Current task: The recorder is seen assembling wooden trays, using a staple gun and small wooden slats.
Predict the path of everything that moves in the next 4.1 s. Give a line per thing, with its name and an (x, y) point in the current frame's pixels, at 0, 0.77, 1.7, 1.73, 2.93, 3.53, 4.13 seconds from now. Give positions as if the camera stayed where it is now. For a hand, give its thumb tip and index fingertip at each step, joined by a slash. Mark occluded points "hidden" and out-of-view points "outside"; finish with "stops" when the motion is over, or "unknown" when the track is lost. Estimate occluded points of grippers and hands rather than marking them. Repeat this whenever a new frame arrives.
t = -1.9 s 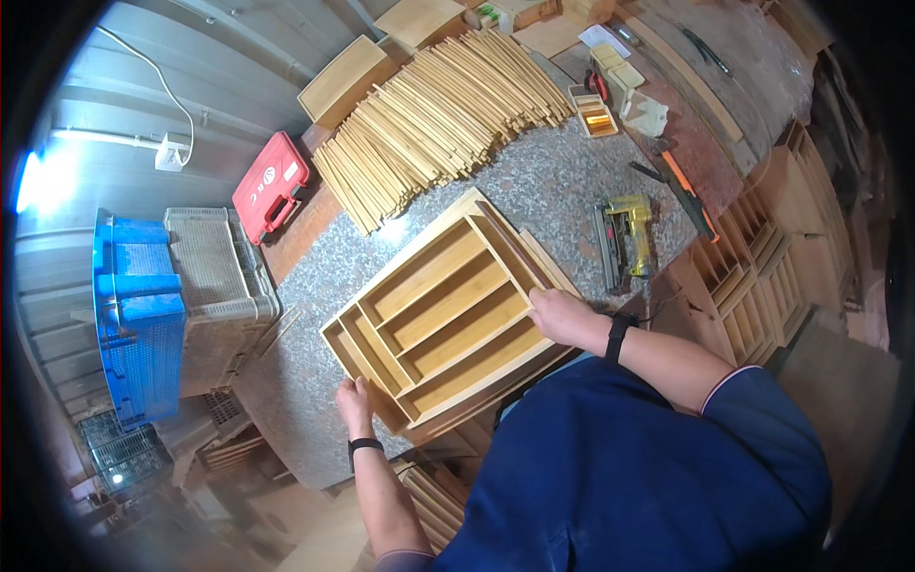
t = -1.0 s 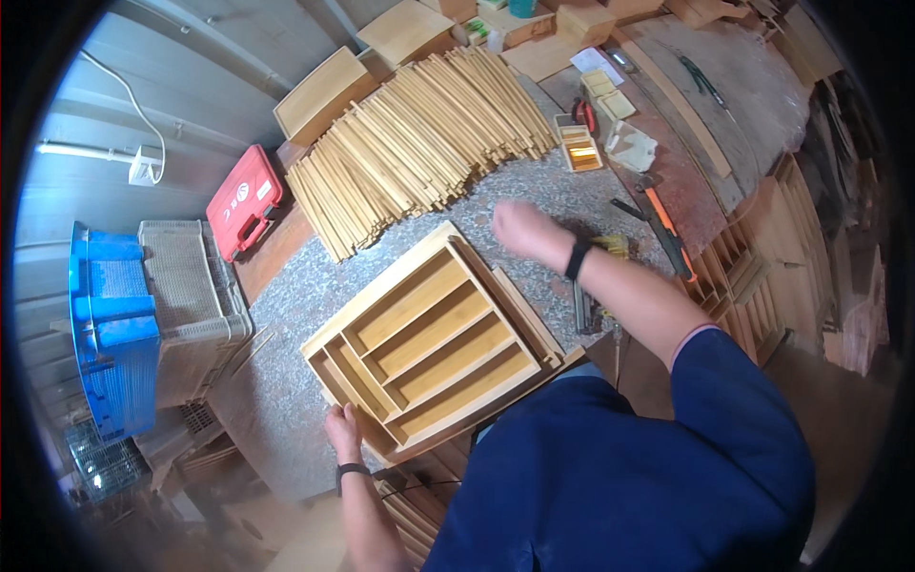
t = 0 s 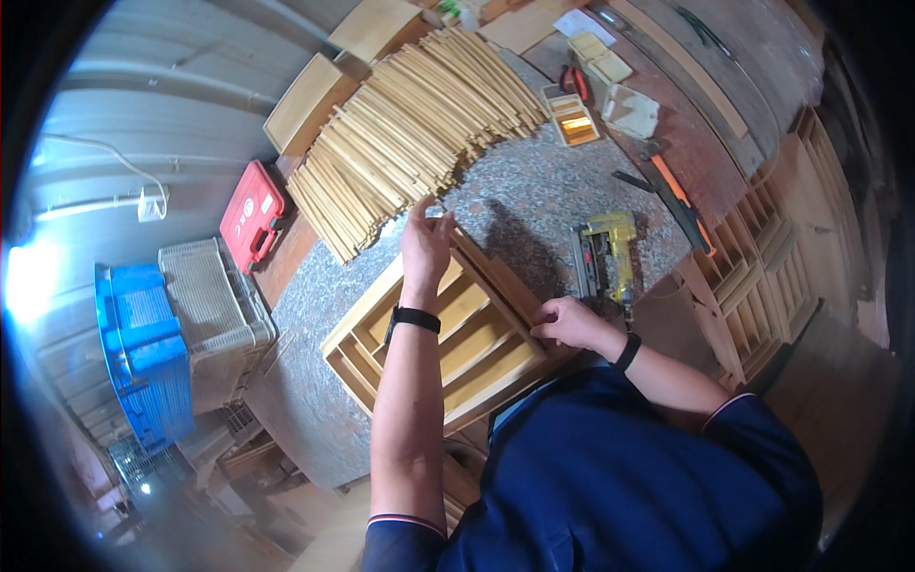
yellow pneumatic staple gun: (606, 255) (606, 255) (589, 298) (588, 308) (590, 340) (591, 339) (583, 281)
thin wooden slat: (489, 275) (497, 291) (487, 284) (486, 283) (488, 278) (489, 280) (503, 291)
left hand: (451, 215)/(431, 199) (459, 243)/(455, 239) (519, 343)/(524, 337) (519, 342)/(524, 335) (525, 337)/(527, 330) (521, 340)/(530, 330) (458, 272)/(466, 254)
right hand: (533, 334)/(534, 325) (538, 353)/(544, 344) (578, 283)/(581, 292) (578, 291)/(582, 301) (580, 328)/(586, 342) (577, 331)/(585, 342) (567, 269)/(575, 281)

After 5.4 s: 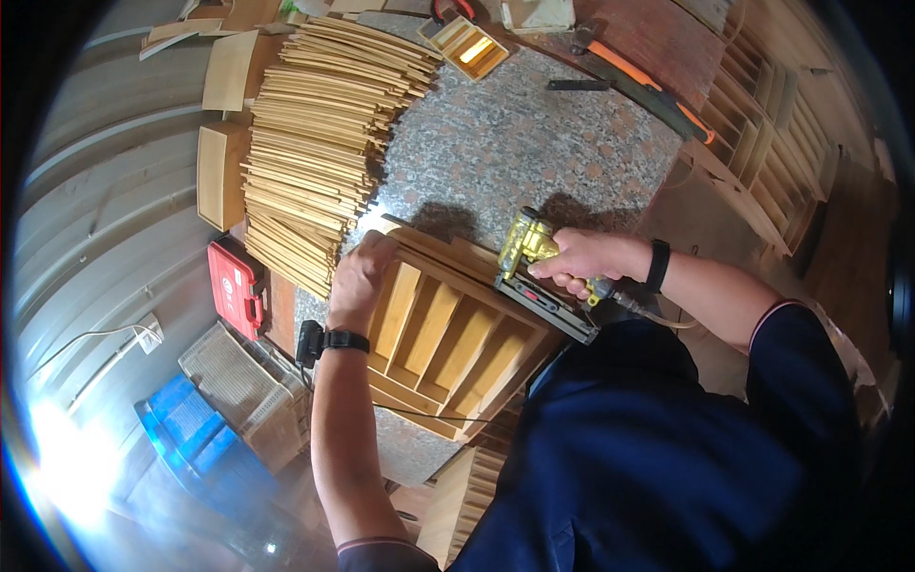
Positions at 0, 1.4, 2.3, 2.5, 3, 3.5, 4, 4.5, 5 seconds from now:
wooden divided cutlery tray: (440, 332) (432, 324) (498, 430) (565, 478) (648, 542) (629, 557) (598, 546) (605, 549) hidden
yellow pneumatic staple gun: (543, 269) (556, 175) stops
left hand: (395, 255)/(393, 247) (419, 383)/(422, 381) (539, 476)/(540, 471) (614, 506)/(614, 505) (693, 518)/(692, 510) (657, 555)/(659, 552) (608, 550)/(615, 547) (632, 559)/(624, 555) (608, 495)/(603, 490)
right hand: (532, 273)/(551, 275) (493, 239)/(490, 226) (495, 339)/(488, 336) (547, 410)/(550, 408) (652, 523)/(626, 531) (661, 535)/(661, 527) (632, 547)/(638, 531) (644, 509)/(645, 497) (727, 273)/(725, 262)

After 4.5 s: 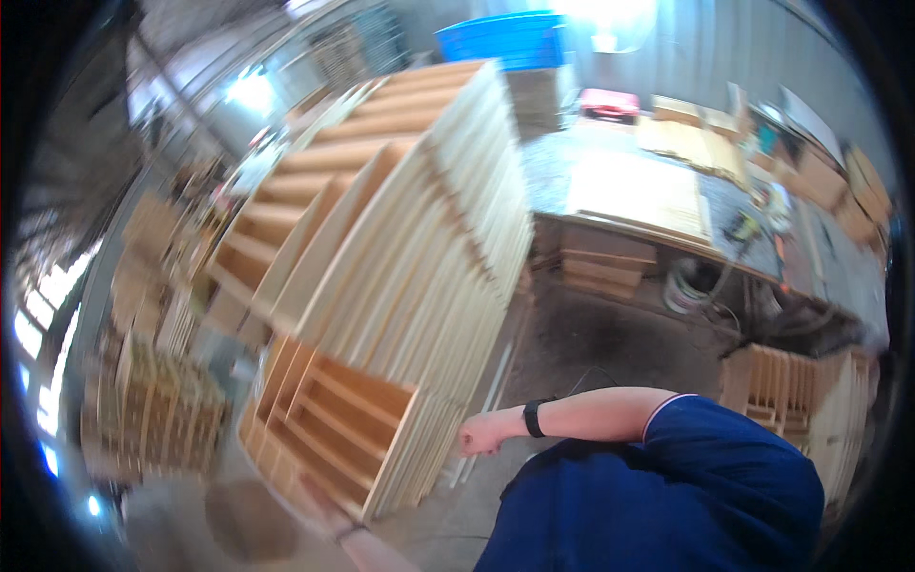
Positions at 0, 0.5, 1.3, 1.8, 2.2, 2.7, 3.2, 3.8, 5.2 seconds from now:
wooden divided cutlery tray: hidden (859, 392) (859, 392) (859, 392) (859, 392) (849, 390) (850, 393) (796, 243) (644, 201)
left hand: (305, 481)/(305, 469) (506, 375)/(501, 372) (691, 282)/(684, 288) (716, 275)/(708, 275) (761, 252)/(754, 254) (791, 240)/(784, 241) (786, 236)/(779, 238) (737, 212)/(726, 210) (582, 195)/(575, 197)
right hand: (466, 452)/(479, 450) (724, 399)/(723, 401) (706, 428)/(696, 431) (733, 415)/(728, 418) (815, 412)/(810, 412) (828, 413)/(823, 411) (826, 408)/(822, 406) (785, 292)/(782, 295) (657, 238)/(652, 244)

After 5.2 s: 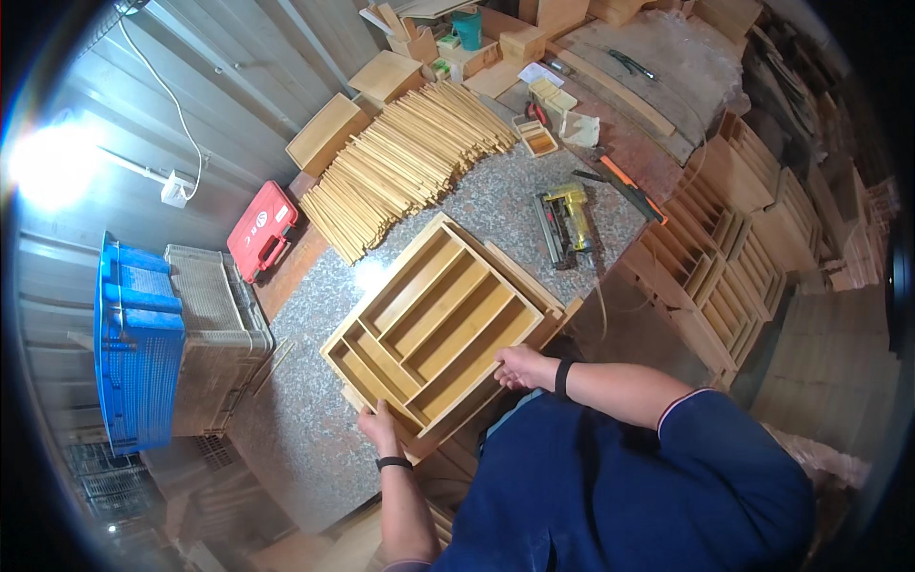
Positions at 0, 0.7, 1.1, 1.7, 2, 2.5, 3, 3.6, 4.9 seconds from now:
yellow pneumatic staple gun: (566, 223) (566, 223) (566, 223) (566, 223) (566, 223) (566, 223) (566, 223) (560, 223) (576, 310)
thin wooden slat: hidden hidden (355, 212) (344, 227) (423, 269) (487, 251) (487, 267) stops
left hand: (381, 398)/(378, 404) (356, 347)/(351, 354) (381, 222)/(365, 229) (355, 243)/(357, 246) (379, 287)/(380, 287) (465, 207)/(463, 200) (461, 233)/(449, 224) (515, 308)/(518, 297) (517, 312)/(524, 304)
right hand: (495, 357)/(495, 364) (532, 322)/(528, 299) (539, 325)/(537, 300) (561, 281)/(563, 272) (542, 234)/(540, 219) (509, 274)/(508, 272) (518, 299)/(522, 294) (573, 238)/(582, 228) (573, 300)/(579, 309)

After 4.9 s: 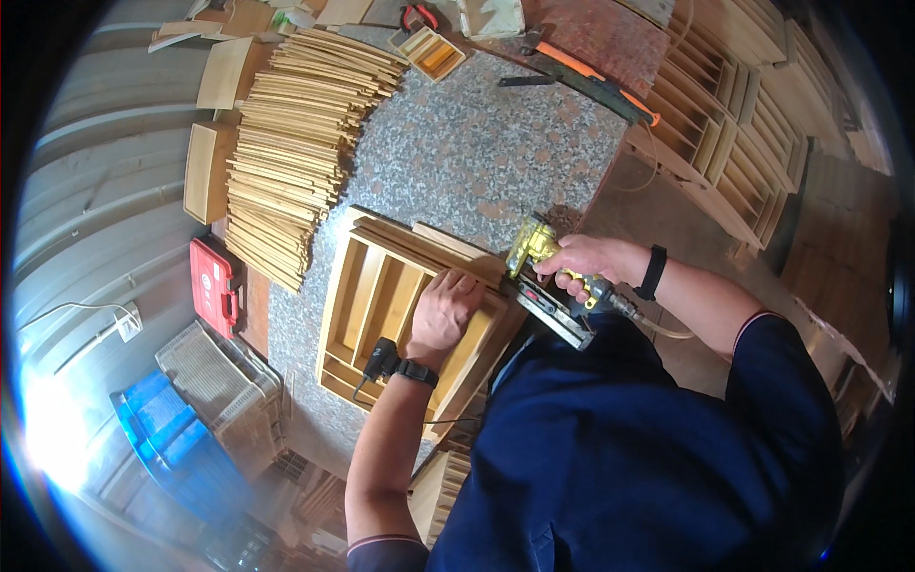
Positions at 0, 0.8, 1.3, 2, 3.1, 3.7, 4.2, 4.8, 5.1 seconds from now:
wooden divided cutlery tray: (406, 322) (406, 322) (406, 322) (406, 322) (406, 322) (397, 334) (306, 372) (383, 356) (406, 331)
yellow pneumatic staple gun: (546, 277) (547, 277) (529, 231) (418, 212) (510, 256) (545, 184) (548, 181) (537, 199) (537, 199)
left hand: (473, 302)/(480, 288) (476, 302)/(481, 288) (471, 299)/(473, 281) (375, 246)/(374, 221) (372, 249)/(368, 225) (455, 283)/(457, 268) (255, 337)/(250, 320) (335, 409)/(339, 414) (365, 392)/(368, 399)
right hand: (538, 270)/(549, 278) (537, 269)/(549, 274) (522, 221)/(535, 233) (407, 210)/(425, 219) (504, 259)/(522, 262) (549, 179)/(560, 176) (557, 181)/(564, 162) (449, 303)/(452, 278) (468, 273)/(470, 258)

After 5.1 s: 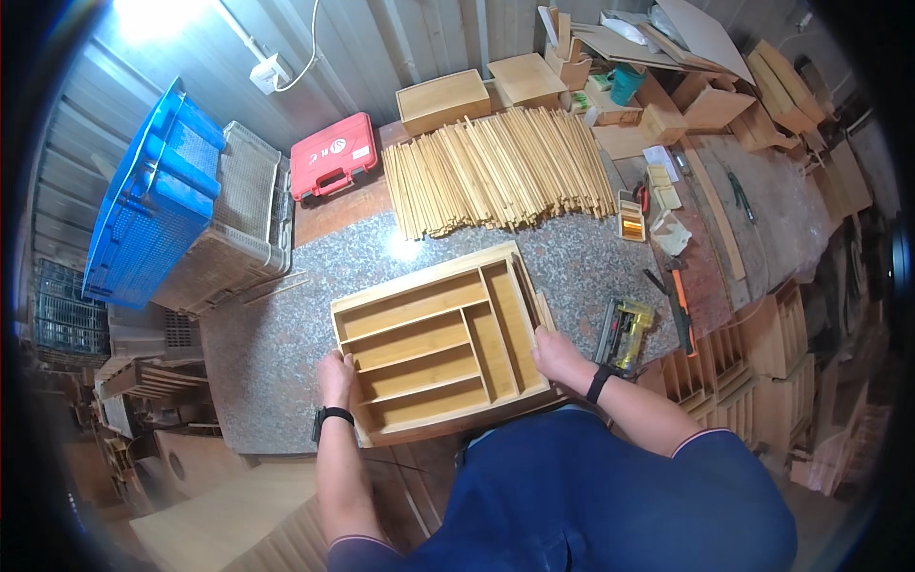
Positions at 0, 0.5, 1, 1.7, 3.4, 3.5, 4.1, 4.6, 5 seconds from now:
wooden divided cutlery tray: (440, 347) (444, 347) (449, 345) (475, 343) stops
yellow pneumatic staple gun: (625, 335) (625, 335) (625, 335) (625, 335) (594, 386) (594, 386) (594, 384) (600, 352) (571, 289)
thin wooden slat: hidden hidden (547, 178) (528, 310) (527, 313) (527, 314) (526, 310) (536, 322) (518, 320)
left hand: (350, 356)/(343, 363) (355, 359)/(351, 366) (355, 341)/(348, 337) (520, 254)/(510, 243) (532, 368)/(536, 364) (532, 368)/(536, 364) (532, 365)/(535, 361) (527, 338)/(543, 326) (500, 269)/(513, 262)
right hand: (534, 349)/(543, 342) (538, 224)/(547, 226) (546, 211)/(548, 215) (545, 374)/(545, 372) (581, 378)/(577, 389) (582, 379)/(577, 390) (582, 376)/(585, 388) (590, 344)/(587, 355) (552, 281)/(558, 300)

